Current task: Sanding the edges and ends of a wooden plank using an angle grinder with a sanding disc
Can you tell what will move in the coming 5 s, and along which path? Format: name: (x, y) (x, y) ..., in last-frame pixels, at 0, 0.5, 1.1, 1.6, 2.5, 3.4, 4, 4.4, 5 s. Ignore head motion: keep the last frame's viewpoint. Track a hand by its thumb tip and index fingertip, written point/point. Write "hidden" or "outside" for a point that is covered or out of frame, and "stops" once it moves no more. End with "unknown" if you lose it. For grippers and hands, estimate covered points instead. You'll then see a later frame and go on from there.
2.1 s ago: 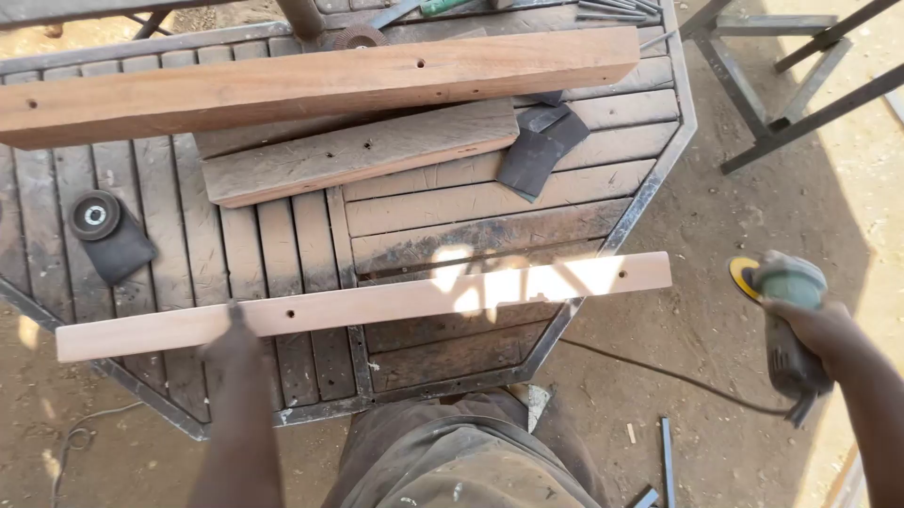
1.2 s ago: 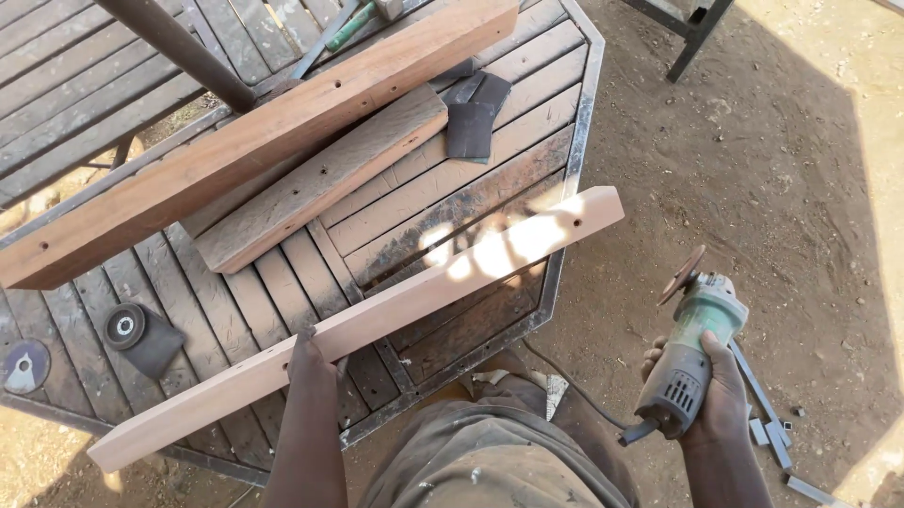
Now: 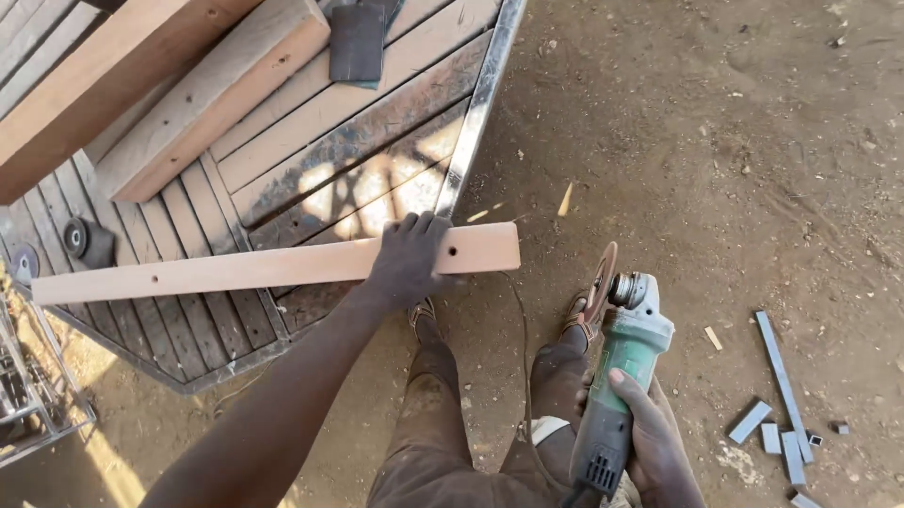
long pale wooden plank with drilled holes: (275, 268) (323, 270) (338, 277) (348, 279) stops
green angle grinder with yellow sanding disc: (621, 370) (569, 317) (562, 311) (565, 313) (563, 293) (564, 285) (564, 312) (564, 315) (573, 309)
left hand: (468, 288)/(448, 226) (463, 205)/(446, 236) (455, 211)/(440, 235) (454, 213)/(440, 238) (453, 213)/(439, 240) stops
right hand: (614, 372)/(614, 363) (551, 317)/(562, 310) (538, 331)/(549, 311) (541, 337)/(556, 318) (541, 311)/(555, 298) (544, 304)/(557, 286) (549, 331)/(556, 303) (550, 330)/(556, 306) (562, 324)/(568, 310)

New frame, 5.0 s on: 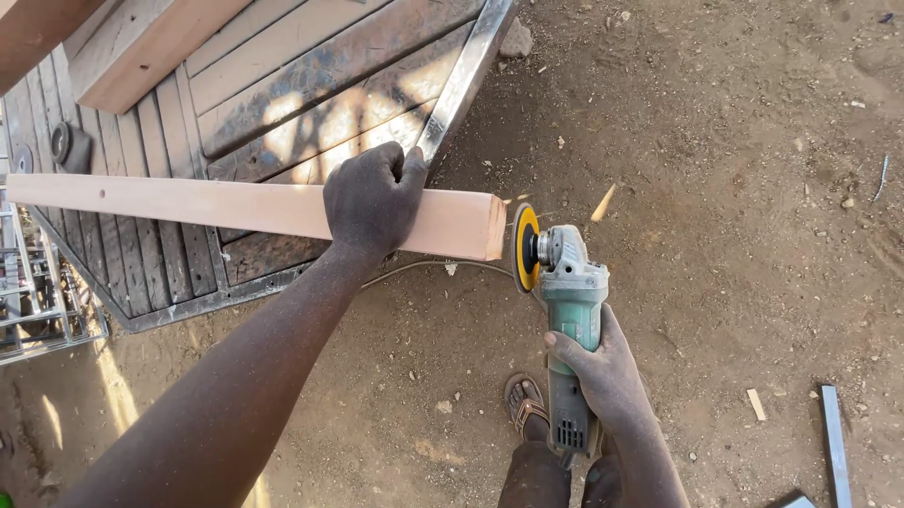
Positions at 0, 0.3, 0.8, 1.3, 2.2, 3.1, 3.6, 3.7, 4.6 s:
green angle grinder with yellow sanding disc: (571, 319) (568, 292) (561, 283) (565, 300) (563, 296) (558, 333) (563, 332) (568, 341) (565, 284)
right hand: (550, 336)/(564, 318) (537, 308)/(562, 298) (527, 301)/(551, 287) (533, 318)/(564, 305) (542, 315)/(557, 302) (531, 355)/(552, 318) (544, 345)/(554, 336) (546, 355)/(560, 339) (542, 306)/(556, 276)

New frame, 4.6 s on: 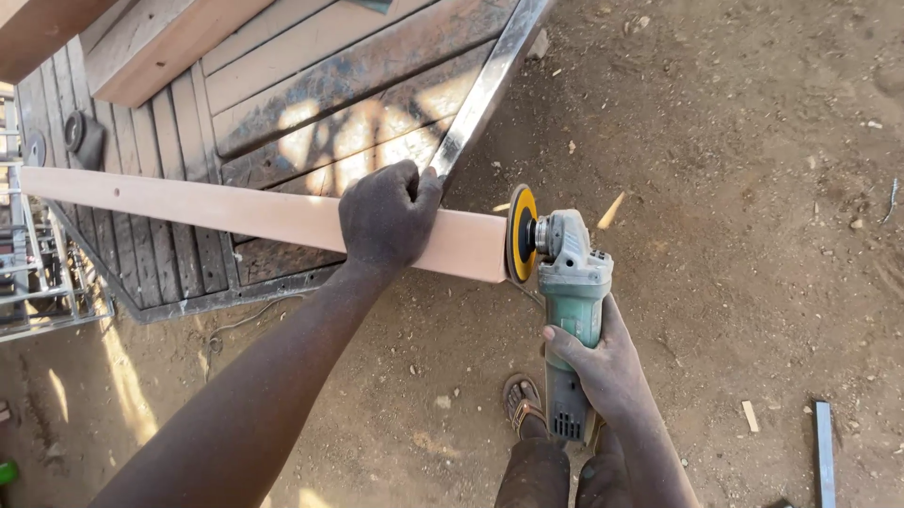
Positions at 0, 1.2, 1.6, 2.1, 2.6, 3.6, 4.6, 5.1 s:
long pale wooden plank with drilled holes: (264, 214) (263, 231) (347, 233) (369, 228) (371, 231) stops
green angle grinder with yellow sanding disc: (572, 308) (643, 368) (641, 273) (619, 222) (631, 222) (632, 230) (618, 225) (630, 204)
left hand: (427, 169)/(409, 204) (403, 165)/(394, 185) (354, 180)/(351, 189) (357, 172)/(356, 187) (355, 175)/(357, 189) stops
right hand: (548, 329)/(563, 299) (633, 390)/(615, 351) (615, 322)/(631, 283) (605, 272)/(617, 238) (623, 281)/(644, 229) (636, 296)/(674, 244) (627, 291)/(669, 246) (635, 273)/(687, 222)

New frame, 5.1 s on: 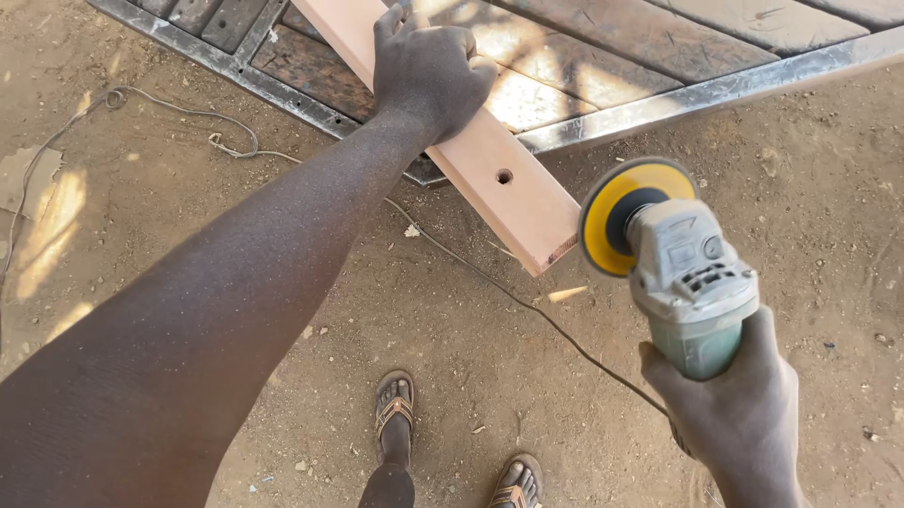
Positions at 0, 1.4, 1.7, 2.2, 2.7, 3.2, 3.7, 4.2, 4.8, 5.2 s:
long pale wooden plank with drilled holes: (438, 131) (438, 134) (437, 136) (438, 132) (432, 85) (477, 76) (476, 105) (477, 115) (479, 115) (482, 120)
green angle grinder with yellow sanding disc: (689, 294) (685, 301) (662, 314) (689, 294) (683, 389) (690, 396) (703, 321) (707, 264) (707, 265) (714, 267)
left hand: (474, 67)/(462, 86) (472, 69)/(460, 83) (473, 71)/(464, 82) (472, 69)/(459, 85) (539, 175)/(531, 142) (597, 68)/(551, 101) (522, 46)/(499, 50) (507, 47)/(499, 51) stops
right hand: (646, 349)/(717, 343) (635, 350)/(692, 336) (623, 367)/(684, 337) (643, 346)/(699, 330) (635, 418)/(662, 405) (637, 413)/(676, 397) (652, 356)/(695, 320) (666, 309)/(701, 271) (664, 310)/(700, 271) (668, 313)/(725, 294)

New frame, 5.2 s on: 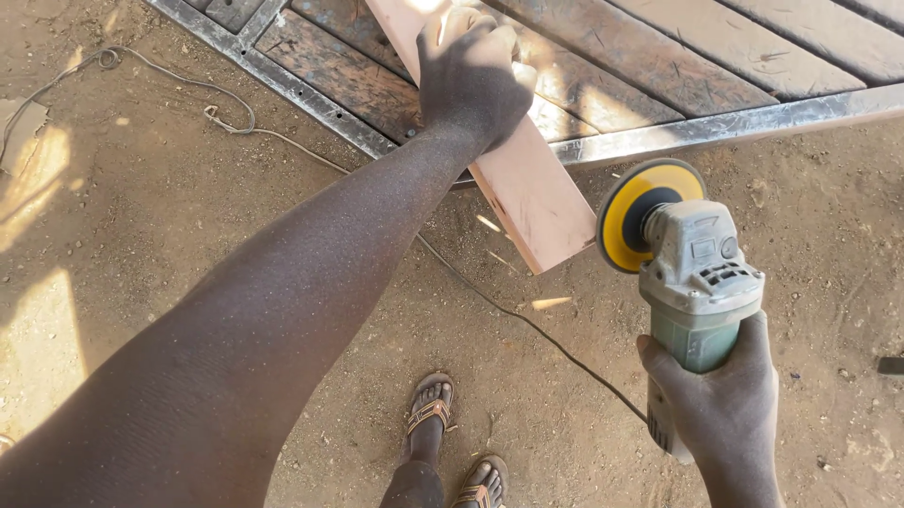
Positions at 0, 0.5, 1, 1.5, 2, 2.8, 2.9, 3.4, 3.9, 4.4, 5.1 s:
long pale wooden plank with drilled holes: (484, 131) (492, 140) (492, 138) (490, 133) (487, 134) (489, 133) (485, 132) (486, 130) (482, 127) (480, 106) (541, 65)
green angle grinder with yellow sanding disc: (695, 303) (659, 319) (651, 327) (702, 303) (684, 313) (713, 322) (710, 330) (644, 319) (676, 313) (691, 399) (679, 419)
left hand: (516, 65)/(509, 66) (511, 64)/(510, 72) (514, 68)/(511, 73) (515, 68)/(509, 77) (514, 68)/(512, 74) (512, 69)/(508, 75) (514, 69)/(508, 76) (518, 63)/(509, 76) (516, 64)/(517, 75) (568, 221)/(587, 153) (676, 115)/(630, 118)
right hand: (646, 343)/(702, 330) (620, 366)/(680, 347) (620, 380)/(686, 355) (652, 343)/(698, 313) (631, 357)/(690, 355) (658, 361)/(714, 359) (654, 368)/(710, 346) (604, 366)/(672, 366) (629, 360)/(691, 357) (640, 423)/(674, 404) (625, 428)/(651, 429)

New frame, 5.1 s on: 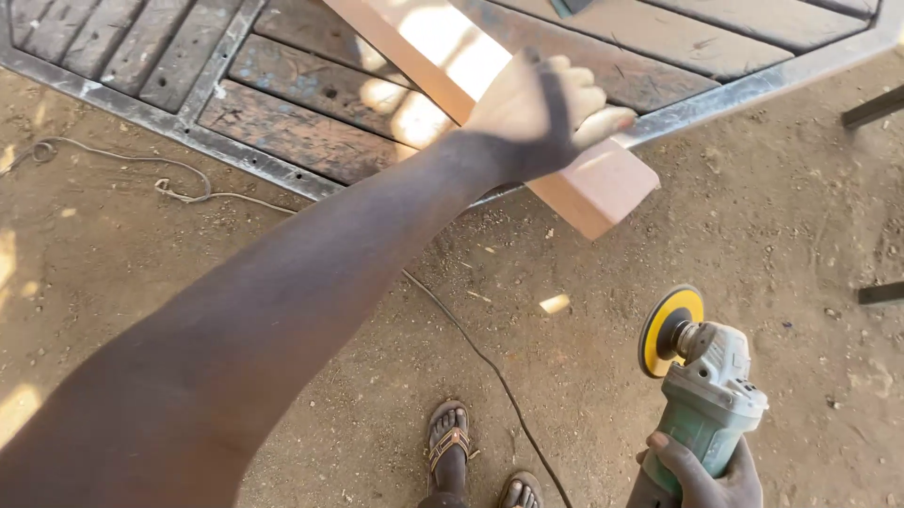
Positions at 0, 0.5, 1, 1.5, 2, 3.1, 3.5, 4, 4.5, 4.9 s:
long pale wooden plank with drilled holes: (487, 96) (455, 149) stops
green angle grinder with yellow sanding disc: (702, 409) (699, 414) (644, 332) (688, 310) (671, 295) (675, 303) (671, 310) (705, 306) (695, 301) (638, 319)
left hand: (629, 121)/(584, 129) (499, 69)/(469, 104) (463, 61)/(440, 84) (460, 66)/(446, 87) (461, 71)/(456, 95) (462, 68)/(457, 93) (460, 70)/(446, 88) (463, 66)/(449, 98) (460, 68)/(445, 96) (462, 67)/(451, 102)
right hand: (653, 431)/(677, 424) (648, 451)/(684, 416) (602, 384)/(653, 367) (639, 356)/(686, 335) (627, 345)/(662, 313) (632, 355)/(687, 337) (632, 365)/(693, 354) (662, 352)/(718, 351) (652, 353)/(713, 352) (611, 376)/(677, 363)

